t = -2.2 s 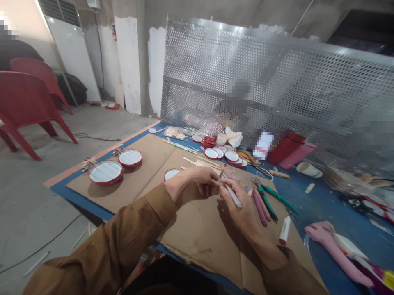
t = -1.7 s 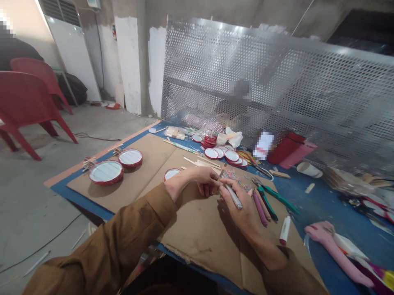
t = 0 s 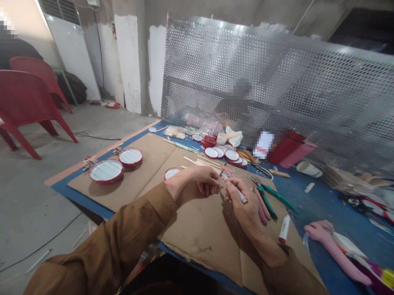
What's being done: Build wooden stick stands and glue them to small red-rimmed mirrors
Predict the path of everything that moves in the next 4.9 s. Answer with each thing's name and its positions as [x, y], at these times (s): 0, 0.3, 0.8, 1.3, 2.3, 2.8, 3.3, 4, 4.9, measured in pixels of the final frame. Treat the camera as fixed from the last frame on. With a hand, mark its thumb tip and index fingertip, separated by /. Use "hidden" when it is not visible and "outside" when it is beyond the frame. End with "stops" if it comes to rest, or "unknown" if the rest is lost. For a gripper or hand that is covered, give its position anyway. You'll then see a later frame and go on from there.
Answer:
wooden stick stand: [220, 178] [220, 178] [221, 178] [221, 177] [216, 178] [202, 192] [206, 197] [209, 199] [209, 196]
silver-white craft knife: [238, 193] [238, 193] [238, 195] [238, 192] [235, 186] [231, 199] stops
left hand: [219, 187]/[216, 191] [220, 186]/[216, 190] [220, 186]/[217, 191] [221, 186]/[217, 191] [218, 189]/[213, 191] [207, 198]/[200, 201] [207, 205]/[197, 215] [195, 203]/[206, 204] [198, 210]/[210, 209]
right hand: [228, 183]/[224, 184] [227, 184]/[223, 186] [227, 184]/[222, 187] [228, 184]/[225, 184] [236, 197]/[228, 194] [218, 207]/[214, 209] [201, 223]/[194, 215] [206, 211]/[206, 215] [284, 242]/[278, 237]

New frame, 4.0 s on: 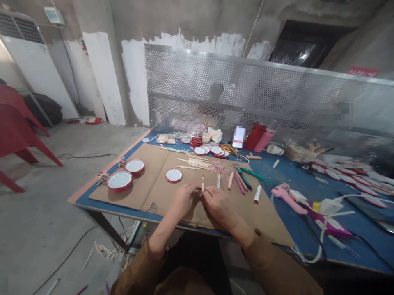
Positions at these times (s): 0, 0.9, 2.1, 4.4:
pink hot glue gun: [286, 197] [286, 197] [286, 197] [225, 189]
white glue tube with red cap: [257, 194] [257, 192] [250, 191] [250, 191]
left hand: [193, 192]/[202, 190] [196, 197]/[205, 194] [203, 201]/[207, 201] [209, 209]/[206, 202]
right hand: [202, 194]/[203, 198] [256, 201]/[253, 200] [256, 192]/[251, 191] [219, 196]/[221, 197]

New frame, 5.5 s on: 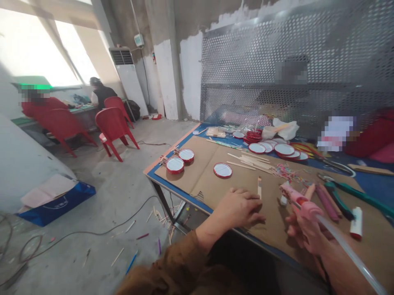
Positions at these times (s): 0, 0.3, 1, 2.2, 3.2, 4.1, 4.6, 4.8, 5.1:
pink hot glue gun: hidden hidden [288, 204] [289, 205] [289, 206] [291, 210] [292, 211] [293, 211] [294, 213]

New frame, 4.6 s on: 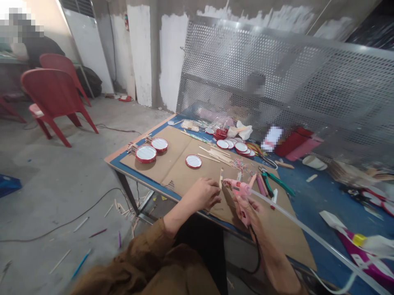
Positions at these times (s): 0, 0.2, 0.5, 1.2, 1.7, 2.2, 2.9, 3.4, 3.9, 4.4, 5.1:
pink hot glue gun: [241, 193] [241, 194] [242, 195] [243, 199] [244, 202] [244, 202] [245, 201] [245, 197] [243, 191] [243, 190] [245, 198]
right hand: [237, 196]/[238, 207] [236, 196]/[237, 206] [238, 198]/[235, 203] [239, 202]/[241, 215] [239, 205]/[237, 214] unknown

